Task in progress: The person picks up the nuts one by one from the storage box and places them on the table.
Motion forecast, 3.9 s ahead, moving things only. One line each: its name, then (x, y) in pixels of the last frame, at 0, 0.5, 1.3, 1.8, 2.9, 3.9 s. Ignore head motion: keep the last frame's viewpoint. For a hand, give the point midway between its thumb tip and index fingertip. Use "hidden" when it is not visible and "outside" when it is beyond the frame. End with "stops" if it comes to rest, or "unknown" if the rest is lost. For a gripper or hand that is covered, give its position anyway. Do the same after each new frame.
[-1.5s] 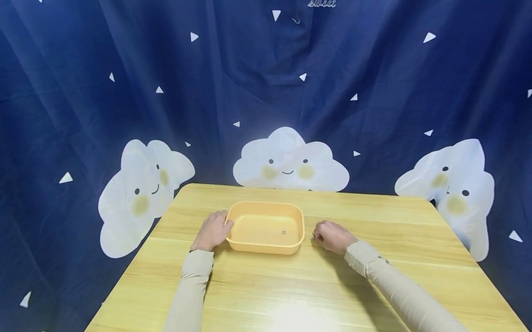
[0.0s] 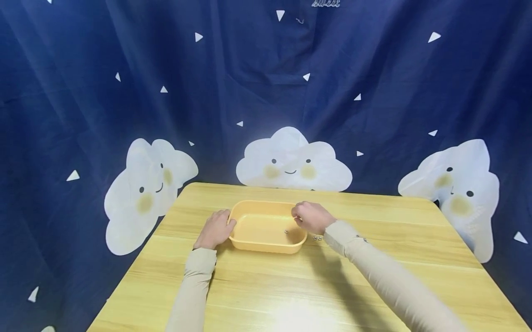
right hand: (298, 222) (288, 228) (286, 231) (285, 233) (290, 233) unknown

